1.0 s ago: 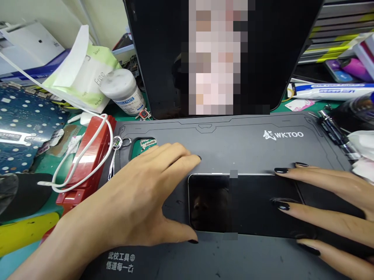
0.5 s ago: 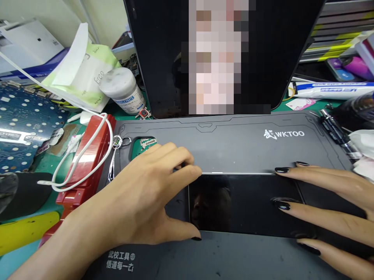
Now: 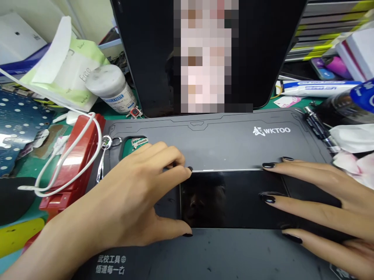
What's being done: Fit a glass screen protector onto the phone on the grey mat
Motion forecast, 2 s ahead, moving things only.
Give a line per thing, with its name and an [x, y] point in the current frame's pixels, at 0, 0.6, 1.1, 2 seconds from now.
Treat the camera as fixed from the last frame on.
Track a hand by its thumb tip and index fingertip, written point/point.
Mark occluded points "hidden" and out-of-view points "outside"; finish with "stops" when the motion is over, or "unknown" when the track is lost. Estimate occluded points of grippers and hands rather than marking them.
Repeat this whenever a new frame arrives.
left hand: [186, 211]/[182, 185] [175, 208]/[187, 183] [177, 209]/[191, 183] [174, 204]/[189, 175]

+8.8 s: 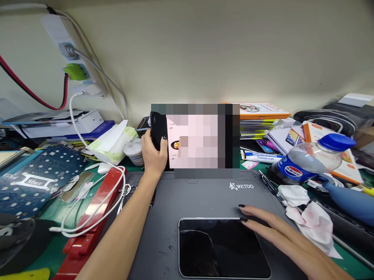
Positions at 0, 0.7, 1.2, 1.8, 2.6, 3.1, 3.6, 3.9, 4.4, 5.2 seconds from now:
left hand: [164, 135]/[152, 126] [166, 136]/[162, 132] stops
right hand: outside/[245, 223] outside/[240, 223] outside/[237, 220] outside/[237, 220] outside/[238, 222] outside/[238, 221] outside/[238, 222] outside/[237, 222] outside/[239, 223] outside/[240, 223]

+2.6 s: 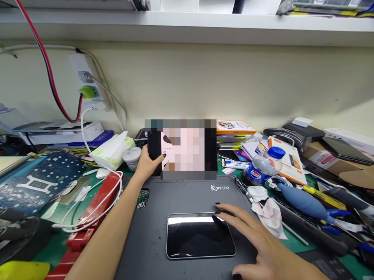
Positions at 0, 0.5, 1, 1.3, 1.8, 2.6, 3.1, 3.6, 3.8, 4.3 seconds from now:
left hand: [160, 149]/[156, 142] [160, 149]/[156, 142] [159, 149]/[155, 142] [159, 149]/[155, 142] [159, 149]/[155, 142] [160, 149]/[155, 142] [162, 149]/[156, 139] [161, 147]/[154, 138] [158, 146]/[141, 132] [155, 145]/[148, 137]

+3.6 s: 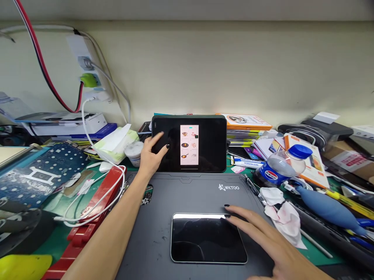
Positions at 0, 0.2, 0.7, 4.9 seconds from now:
left hand: [166, 142]/[159, 132] [163, 140]/[145, 125] [160, 139]/[153, 131] [170, 145]/[159, 129]

